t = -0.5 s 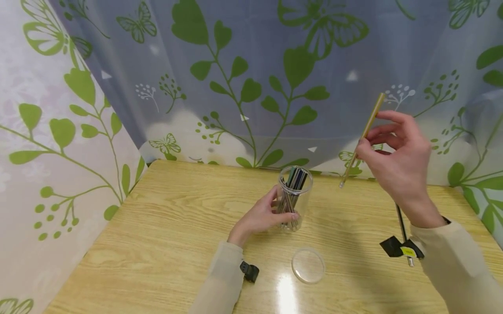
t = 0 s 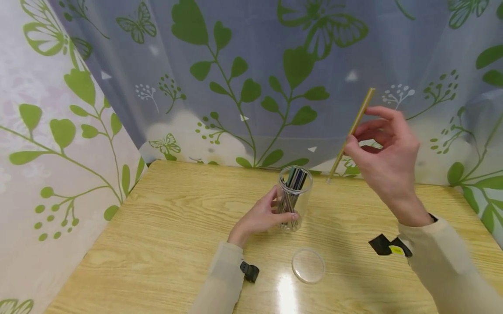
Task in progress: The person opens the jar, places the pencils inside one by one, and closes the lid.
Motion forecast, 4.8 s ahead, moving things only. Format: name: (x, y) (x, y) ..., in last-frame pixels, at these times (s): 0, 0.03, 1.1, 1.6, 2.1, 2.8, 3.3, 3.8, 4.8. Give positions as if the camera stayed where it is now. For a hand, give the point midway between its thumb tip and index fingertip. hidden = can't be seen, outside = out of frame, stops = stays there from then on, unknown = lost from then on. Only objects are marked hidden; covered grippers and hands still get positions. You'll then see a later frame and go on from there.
yellow pencil: (350, 136) (349, 136) (322, 143) (311, 159) (305, 171) (298, 190) (294, 201) stops
right hand: (350, 128) (349, 128) (324, 136) (315, 142) (307, 153) (299, 172) (290, 184) (291, 183) (350, 186)

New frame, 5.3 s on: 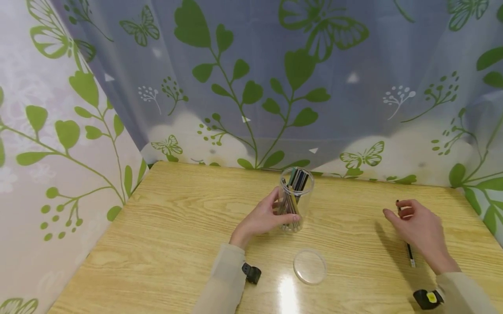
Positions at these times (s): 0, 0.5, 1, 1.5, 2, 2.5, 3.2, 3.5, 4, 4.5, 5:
black striped pencil: (408, 245) (406, 233) (403, 234) (402, 230) (398, 218) (390, 203) (378, 182) (373, 170) (357, 150) (350, 145) (331, 148)
right hand: (384, 206) (393, 215) (391, 215) (390, 211) (386, 199) (385, 186) (374, 170) (370, 161) (357, 144) (350, 142) (332, 146)

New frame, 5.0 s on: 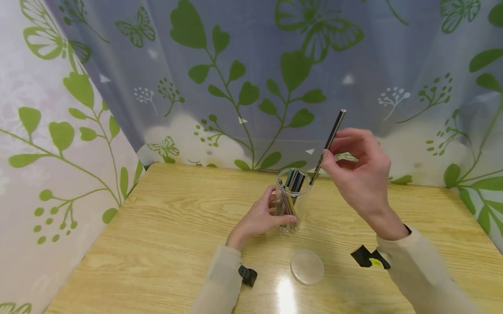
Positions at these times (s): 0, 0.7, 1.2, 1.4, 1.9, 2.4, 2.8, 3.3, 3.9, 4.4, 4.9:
black striped pencil: (326, 149) (313, 153) (299, 173) (298, 177) (294, 187) (295, 190) (295, 188) (292, 198) (292, 201) stops
right hand: (328, 146) (313, 150) (299, 162) (296, 166) (291, 173) (293, 172) (292, 169) (287, 177) (292, 181) stops

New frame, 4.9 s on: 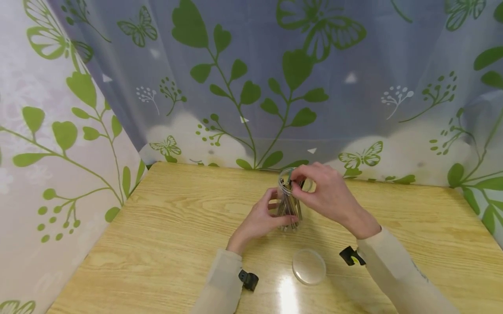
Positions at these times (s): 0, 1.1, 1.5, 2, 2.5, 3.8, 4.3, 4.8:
clear round plastic lid: (309, 266) (309, 266) (309, 266) (309, 266) (309, 267) (326, 235) (328, 204) (307, 179)
right hand: (292, 182) (291, 183) (307, 185) (320, 209) (309, 253) (323, 237) (325, 208) (308, 187)

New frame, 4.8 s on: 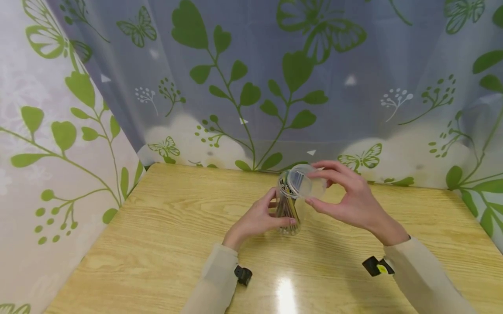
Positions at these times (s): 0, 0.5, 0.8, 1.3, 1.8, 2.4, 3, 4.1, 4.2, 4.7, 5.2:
clear round plastic lid: (307, 181) (296, 180) stops
right hand: (307, 189) (297, 185) (296, 185) (295, 187) (298, 184) stops

